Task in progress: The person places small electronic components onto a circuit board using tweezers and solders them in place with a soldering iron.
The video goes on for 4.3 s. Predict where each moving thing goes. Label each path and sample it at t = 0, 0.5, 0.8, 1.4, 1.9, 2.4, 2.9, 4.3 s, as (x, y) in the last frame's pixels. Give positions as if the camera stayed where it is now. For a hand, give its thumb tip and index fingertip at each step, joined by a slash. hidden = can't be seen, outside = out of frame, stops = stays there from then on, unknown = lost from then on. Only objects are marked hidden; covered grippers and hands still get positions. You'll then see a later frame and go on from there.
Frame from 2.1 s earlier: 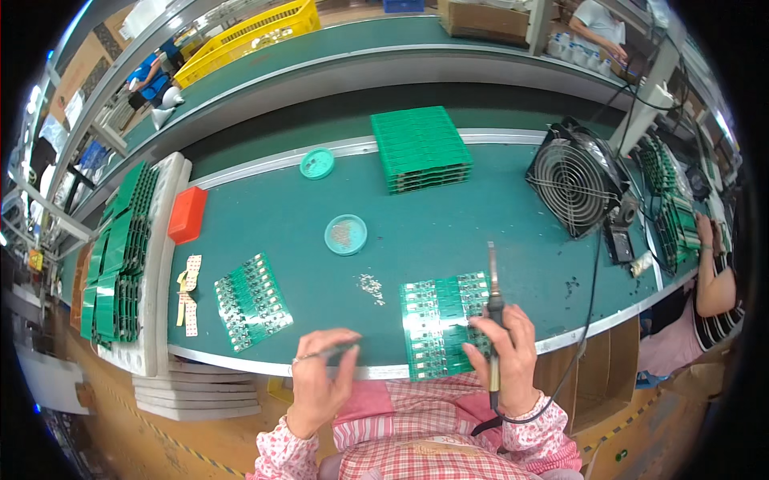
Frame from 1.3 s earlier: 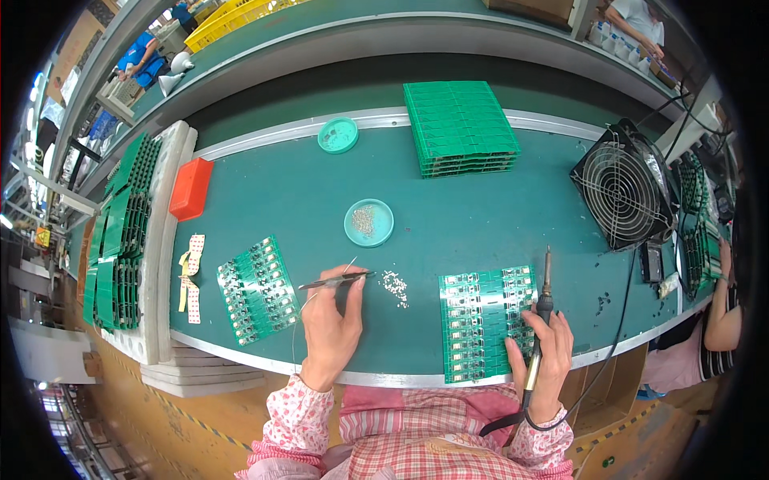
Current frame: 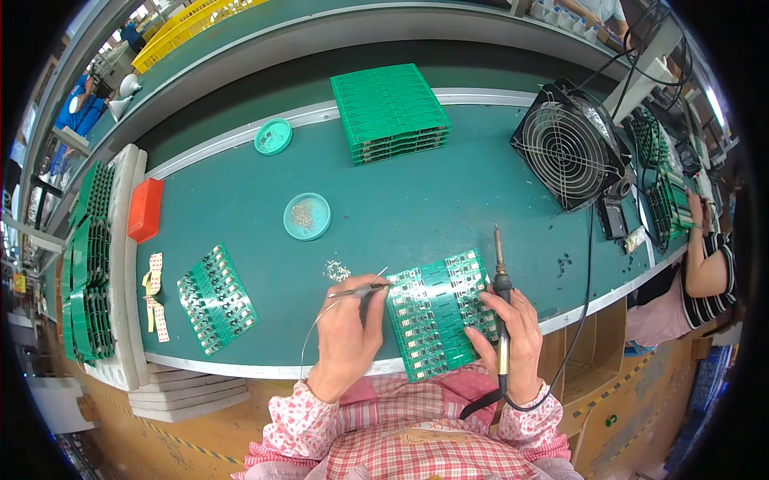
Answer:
soldering iron: (502, 310) (515, 310) (509, 312) (475, 319) (470, 311) (484, 326) (481, 329) (468, 333)
metal tweezers: (358, 290) (364, 297) (365, 301) (353, 287) (359, 289) (365, 291) (368, 296) (372, 299)
left hand: (377, 293)/(378, 284) (379, 297)/(381, 286) (378, 298)/(381, 287) (366, 290)/(361, 282) (370, 292)/(362, 280) (377, 294)/(379, 283) (381, 297)/(384, 284) (381, 297)/(386, 285)
right hand: (470, 330)/(486, 297) (497, 316)/(504, 299) (492, 320)/(499, 303) (453, 310)/(464, 296) (454, 311)/(457, 294) (461, 327)/(464, 313) (456, 334)/(459, 321) (439, 333)/(444, 319)

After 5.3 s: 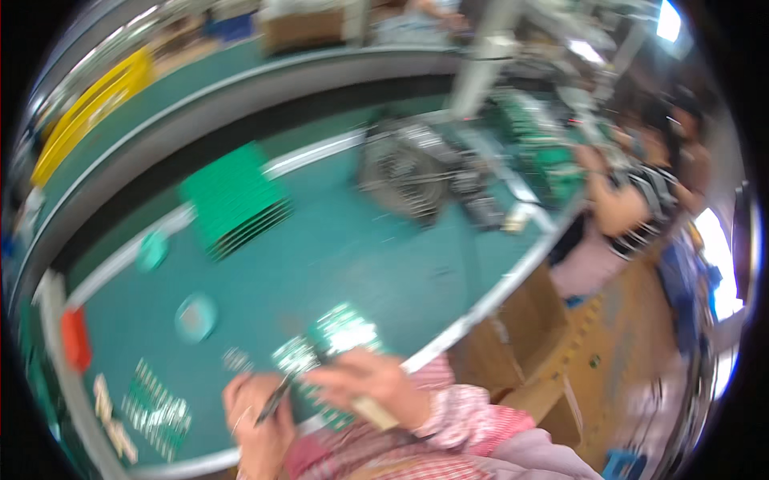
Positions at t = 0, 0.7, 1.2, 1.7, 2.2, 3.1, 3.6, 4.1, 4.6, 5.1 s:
soldering iron: (354, 398) (366, 353) (375, 349) (378, 346) (551, 264) (407, 343) (407, 340) (369, 355) (358, 357) (394, 344)
metal tweezers: (275, 398) (232, 403) (232, 400) (234, 395) (241, 393) (225, 393) (229, 387) (228, 389) stops
left hand: (284, 390)/(283, 381) (247, 401)/(242, 392) (246, 397)/(234, 391) (247, 398)/(231, 390) (245, 396)/(231, 388) (245, 390)/(239, 384) (250, 383)/(244, 375) (237, 380)/(224, 372) (228, 386)/(218, 379) (248, 390)/(243, 383)
right hand: (332, 394)/(321, 379) (340, 365)/(339, 350) (353, 351)/(356, 337) (359, 348)/(362, 335) (543, 246)/(540, 237) (386, 349)/(378, 341) (388, 353)/(385, 345) (353, 355)/(355, 347) (349, 360)/(349, 352) (376, 354)/(372, 349)

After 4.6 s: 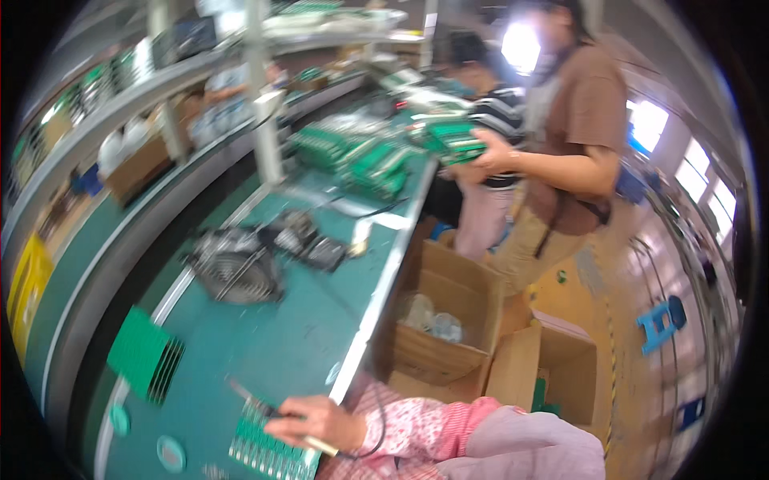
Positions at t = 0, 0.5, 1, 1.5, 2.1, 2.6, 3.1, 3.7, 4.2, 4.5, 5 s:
soldering iron: (286, 425) (305, 401) (306, 401) (318, 422) (311, 398) (308, 403) (309, 404) (301, 430) (295, 436) (305, 433) (304, 441)
metal tweezers: outside outside outside outside outside (237, 468) (243, 465) stops
left hand: outside outside outside outside (245, 471)/(238, 466) (252, 462)/(242, 456) stops
right hand: (283, 429)/(272, 424) (303, 415)/(288, 414) (305, 416)/(290, 412) (310, 430)/(290, 428) (307, 411)/(293, 406) (305, 417)/(290, 412) (307, 420)/(291, 414) (297, 440)/(295, 430) (295, 446)/(290, 438) (293, 439)/(293, 434) (291, 449)/(288, 444)

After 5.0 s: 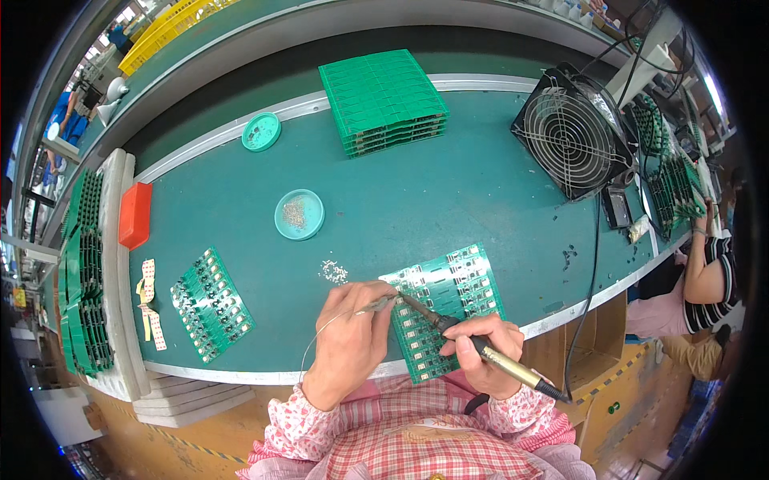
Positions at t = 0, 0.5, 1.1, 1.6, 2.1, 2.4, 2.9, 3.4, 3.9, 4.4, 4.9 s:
soldering iron: (475, 342) (495, 336) (471, 298) (486, 301) (486, 303) (487, 305) (486, 307) (488, 309) (489, 344) (485, 341) (481, 336)
metal tweezers: (375, 305) (375, 304) (311, 297) (318, 306) (321, 309) (336, 309) (363, 306) (366, 306) stops
thin solder wire: (329, 320) (330, 321) (279, 323) (285, 327) (289, 331) (301, 329) (323, 324) (325, 322) stops
left hand: (386, 305)/(391, 292) (386, 304)/(389, 292) (338, 302)/(335, 289) (337, 305)/(337, 294) (340, 310)/(341, 298) (355, 308)/(358, 296) (380, 304)/(384, 292) unknown
right hand: (451, 336)/(453, 329) (468, 341)/(473, 327) (447, 323)/(455, 290) (458, 319)/(472, 292) (459, 319)/(473, 294) (459, 320)/(473, 295) (458, 323)/(472, 297) (460, 325)/(475, 299) (476, 348)/(475, 336) (472, 345)/(470, 334) (463, 328)/(460, 323)

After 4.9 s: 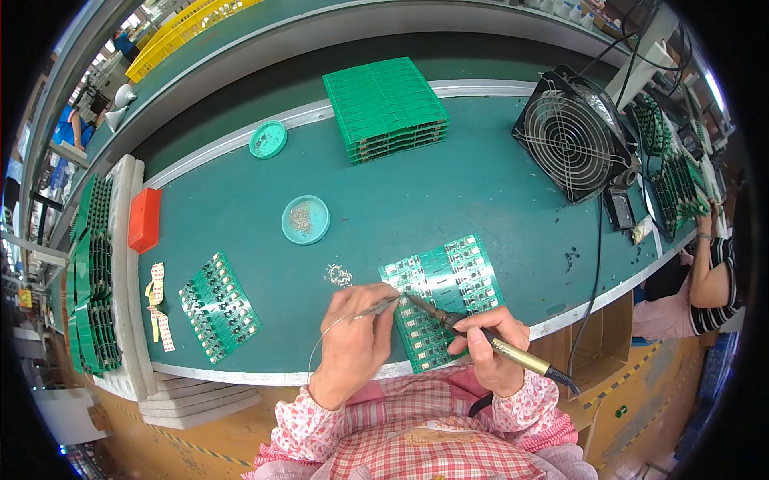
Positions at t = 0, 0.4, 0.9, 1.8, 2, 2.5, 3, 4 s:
soldering iron: (483, 337) (482, 337) (476, 347) (471, 358) (494, 346) (479, 337) (473, 350) (490, 342)
metal tweezers: (376, 307) (377, 307) (378, 309) (378, 308) (379, 307) (373, 310) (377, 303) (333, 314)
thin solder wire: (334, 323) (335, 322) (336, 323) (335, 322) (336, 321) (333, 322) (332, 319) (301, 330)
left hand: (388, 306)/(392, 295) (388, 306)/(392, 295) (390, 307)/(392, 296) (391, 307)/(393, 295) (391, 307)/(393, 294) (386, 308)/(391, 295) (388, 305)/(392, 293) (359, 312)/(358, 299)
right hand: (466, 330)/(462, 325) (464, 330)/(461, 327) (450, 344)/(451, 336) (447, 350)/(452, 338) (476, 344)/(477, 335) (461, 332)/(459, 329) (450, 345)/(450, 337) (474, 341)/(472, 331)

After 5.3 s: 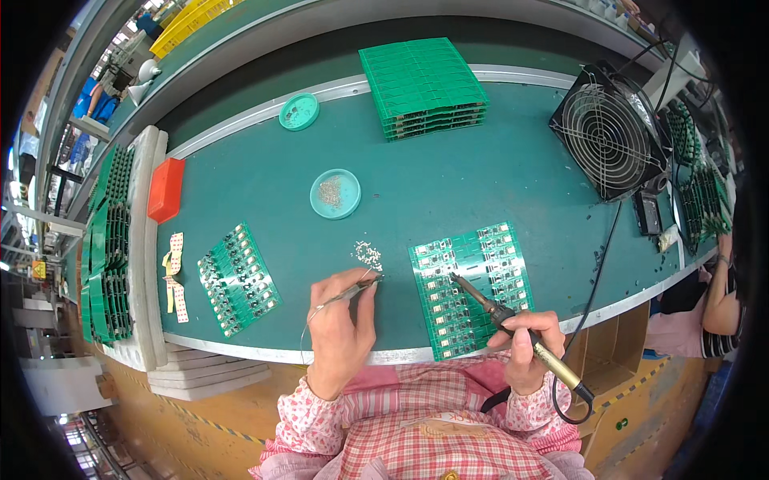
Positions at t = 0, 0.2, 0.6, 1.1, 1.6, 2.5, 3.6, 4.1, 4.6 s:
soldering iron: (521, 331) (520, 331) (518, 331) (519, 332) (519, 334) (520, 344) (509, 338) (497, 347) (517, 350)
metal tweezers: (350, 292) (349, 292) (348, 292) (347, 291) (389, 304) (402, 305) stops
thin solder wire: (314, 313) (315, 314) (314, 312) (314, 311) (350, 318) (359, 319) stops
left hand: (366, 289)/(368, 278) (366, 291)/(370, 277) (367, 291)/(370, 276) (364, 290)/(369, 278) (406, 301)/(412, 290) (414, 302)/(421, 289) stops
right hand: (512, 330)/(509, 323) (512, 331)/(509, 323) (510, 329)/(507, 324) (508, 331)/(506, 325) (507, 330)/(505, 324) (508, 344)/(505, 335) (492, 331)/(489, 327) (478, 344)/(480, 335) (495, 345)/(496, 336)

